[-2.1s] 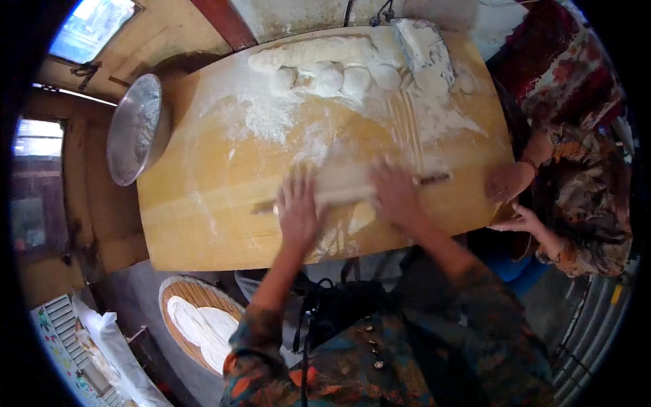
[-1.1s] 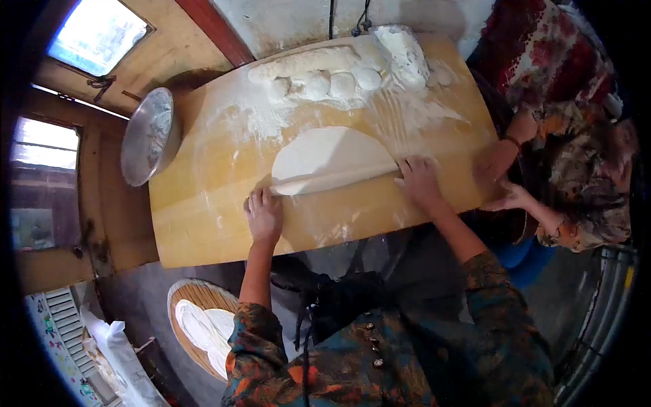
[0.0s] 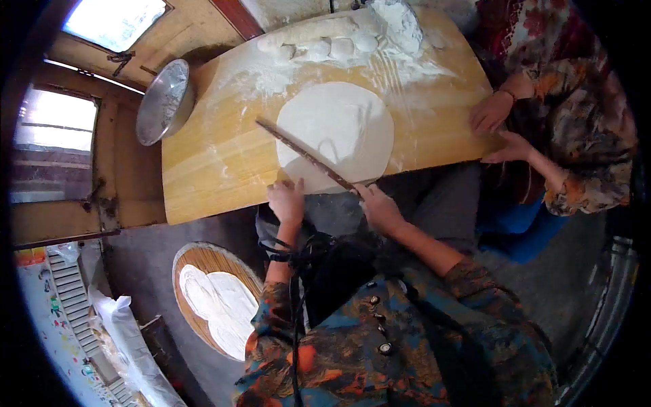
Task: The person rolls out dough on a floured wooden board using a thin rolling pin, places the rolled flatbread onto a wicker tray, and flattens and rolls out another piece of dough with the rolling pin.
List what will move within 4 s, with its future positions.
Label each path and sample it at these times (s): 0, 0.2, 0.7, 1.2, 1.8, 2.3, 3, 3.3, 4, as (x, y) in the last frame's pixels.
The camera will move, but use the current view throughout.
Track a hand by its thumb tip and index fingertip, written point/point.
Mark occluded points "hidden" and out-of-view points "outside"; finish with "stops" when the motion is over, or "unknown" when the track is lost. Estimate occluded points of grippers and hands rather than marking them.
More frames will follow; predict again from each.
thin wooden rolling pin: (313, 160) (312, 164) (316, 167) (303, 171) (331, 130) (342, 140) (323, 97) (310, 60) (329, 137)
large thin dough sheet: (335, 137) (335, 137) (338, 135) (340, 134) (342, 111) (337, 125) (315, 99) (311, 62) (312, 93)
left hand: (299, 182)/(286, 186) (307, 184)/(295, 185) (314, 174)/(309, 169) (321, 189)/(318, 166) (326, 123)/(326, 113) (315, 160)/(311, 139) (273, 103)/(258, 89) (260, 79)/(252, 71) (269, 162)/(260, 148)
right hand: (361, 203)/(358, 186) (361, 214)/(358, 192) (364, 213)/(360, 190) (356, 222)/(343, 201) (357, 167)/(357, 143) (367, 150)/(368, 125) (352, 78)/(352, 62) (362, 56)/(362, 38) (384, 138)/(384, 123)

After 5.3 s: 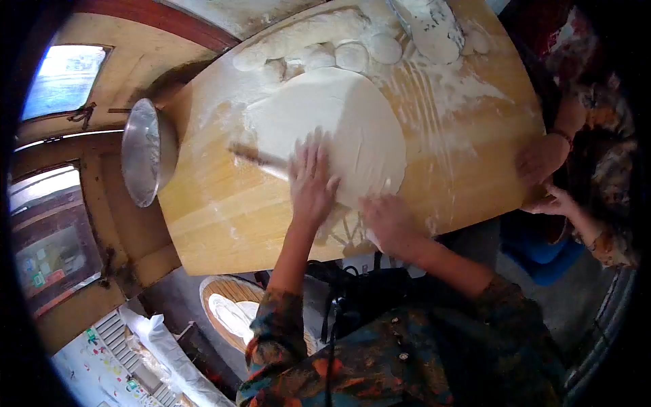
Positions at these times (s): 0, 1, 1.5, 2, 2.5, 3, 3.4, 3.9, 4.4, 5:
thin wooden rolling pin: (313, 183) (353, 181) (342, 140) (337, 135) (362, 230) (357, 215) (363, 211) (318, 178) (190, 282) (235, 317)
large thin dough sheet: (331, 137) (345, 171) (334, 141) (332, 126) (351, 185) (356, 199) (360, 187) (318, 179) (183, 264) (226, 309)
left hand: (335, 173)/(323, 141) (320, 193)/(302, 168) (274, 139)/(253, 121) (267, 169)/(254, 154) (284, 250)/(267, 235) (309, 242)/(295, 240) (336, 212)/(334, 206) (387, 258)/(403, 253) (258, 316)/(265, 310) (276, 335)/(276, 335)
right hand: (370, 224)/(360, 202) (376, 180)/(382, 145) (390, 98)/(391, 71) (420, 131)/(421, 105) (427, 231)/(425, 214) (432, 252)/(425, 237) (431, 242)/(425, 227) (382, 229)/(382, 201) (303, 330)/(277, 311) (305, 307)/(283, 292)

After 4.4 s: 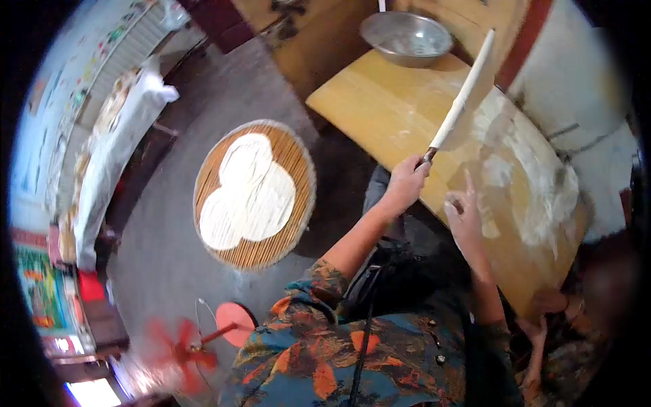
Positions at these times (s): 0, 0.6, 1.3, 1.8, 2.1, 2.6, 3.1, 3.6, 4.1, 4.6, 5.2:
thin wooden rolling pin: (460, 102) (305, 158) (224, 176) (214, 197) (213, 199) (210, 207) (208, 154) (428, 105) (416, 91) (416, 89) (415, 96)
large thin dough sheet: (466, 97) (307, 146) (232, 170) (226, 182) (227, 184) (228, 192) (247, 160) stops
small round piece of dough: (543, 177) (543, 177) (543, 177) (543, 177) (543, 177) (543, 177) (543, 177) (543, 177) (543, 177) (543, 178) (511, 203)
left hand: (426, 164)/(425, 170) (306, 209)/(300, 210) (237, 198)/(236, 203) (223, 219)/(225, 226) (227, 220)/(225, 226) (216, 227)/(224, 233) (238, 193)/(234, 193) (378, 139)/(368, 140) (391, 135)/(383, 131) stops
right hand: (448, 203)/(463, 174) (425, 206)/(428, 182) (428, 202)/(429, 184) (432, 207)/(432, 187) (436, 211)/(433, 189) (447, 216)/(443, 194) (461, 239)/(466, 228) (506, 248)/(524, 242) (551, 243)/(561, 245) (534, 187)/(539, 184) (504, 199)/(516, 197)

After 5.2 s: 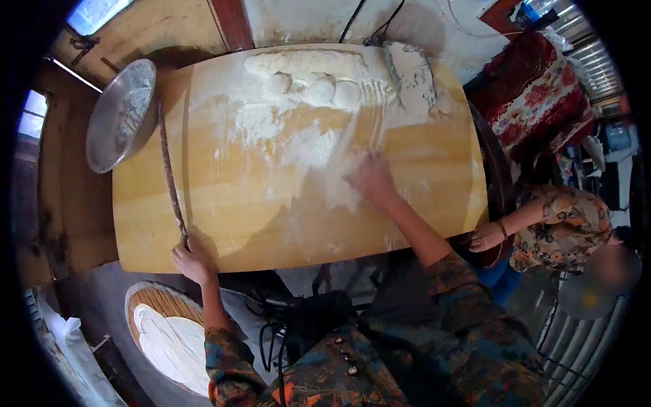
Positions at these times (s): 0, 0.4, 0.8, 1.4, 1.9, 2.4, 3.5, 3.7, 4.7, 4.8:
thin wooden rolling pin: (169, 178) (171, 180) (171, 180) (171, 175) (172, 176) (357, 196) (358, 182) (359, 185) (351, 187) (347, 166)
small round piece of dough: (358, 168) (353, 166) (342, 148) (348, 173) (345, 187) (349, 196) (351, 177) (341, 180) (339, 175) (338, 164)
left hand: (190, 239)/(184, 244) (189, 238)/(184, 244) (191, 241)/(186, 245) (190, 240)/(186, 243) (190, 239)/(184, 243) (273, 217)/(268, 211) (331, 173)/(329, 163) (296, 170)/(291, 155) (285, 158)/(278, 149) (287, 133)/(278, 117)
right hand: (346, 178)/(359, 157) (334, 177)/(348, 158) (324, 156)/(333, 128) (348, 171)/(355, 154) (347, 187)/(356, 181) (395, 185)/(393, 163) (378, 191)/(382, 172) (378, 183)/(387, 161) (367, 178)/(378, 153) (364, 150)/(377, 127)

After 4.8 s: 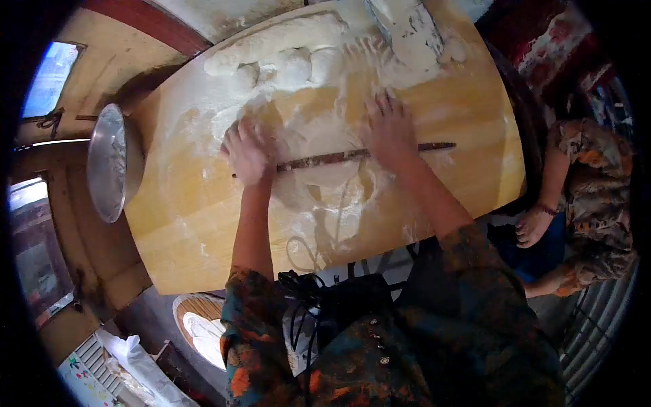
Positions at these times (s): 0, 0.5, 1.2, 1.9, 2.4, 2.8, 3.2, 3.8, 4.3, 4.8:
thin wooden rolling pin: (344, 157) (347, 155) (355, 195) (349, 181) (344, 159) (352, 206) (348, 189) (350, 217) (338, 198) (321, 168)
small round piece of dough: (328, 163) (332, 157) (331, 181) (334, 184) (327, 169) (331, 197) (325, 182) (316, 200) (309, 188) (308, 181)
left hand: (264, 135)/(250, 121) (318, 148)/(311, 140) (294, 196)/(278, 172) (266, 171)/(256, 161) (284, 147)/(269, 130) (287, 202)/(280, 190) (284, 196)/(267, 173) (287, 214)/(281, 209) (275, 215)/(257, 192) (267, 214)/(260, 200)
right hand: (362, 131)/(373, 99) (365, 149)/(366, 123) (373, 188)/(374, 156) (366, 166)/(371, 133) (355, 141)/(363, 109) (378, 204)/(378, 175) (367, 190)/(367, 157) (369, 222)/(368, 197) (357, 197)/(357, 161) (368, 118)/(374, 83)

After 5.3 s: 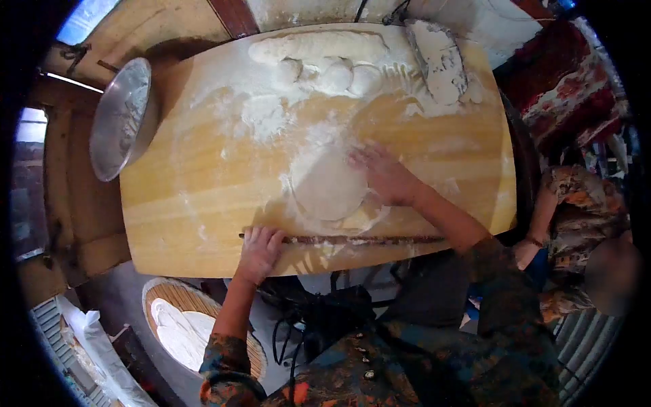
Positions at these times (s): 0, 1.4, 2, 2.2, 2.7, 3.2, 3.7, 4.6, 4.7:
thin wooden rolling pin: (348, 240) (337, 194) (339, 190) (339, 189) (329, 191) (345, 224) (342, 227) (338, 208) (333, 176)
small round piece of dough: (330, 183) (328, 184) (328, 184) (329, 184) (337, 182) (340, 199) (338, 202) (335, 192) (325, 171)
left hand: (282, 247)/(282, 231) (262, 193)/(249, 182) (313, 198)/(298, 195) (315, 205)/(297, 196) (311, 193)/(324, 178) (336, 229)/(341, 219) (329, 237)/(334, 222) (334, 225)/(324, 191) (321, 162)/(302, 133)
right hand: (363, 190)/(351, 160) (384, 218)/(372, 199) (374, 216)/(370, 196) (374, 217)/(370, 199) (346, 215)/(344, 198) (364, 232)/(360, 222) (352, 231)/(349, 218) (337, 215)/(340, 185) (328, 151)/(336, 123)

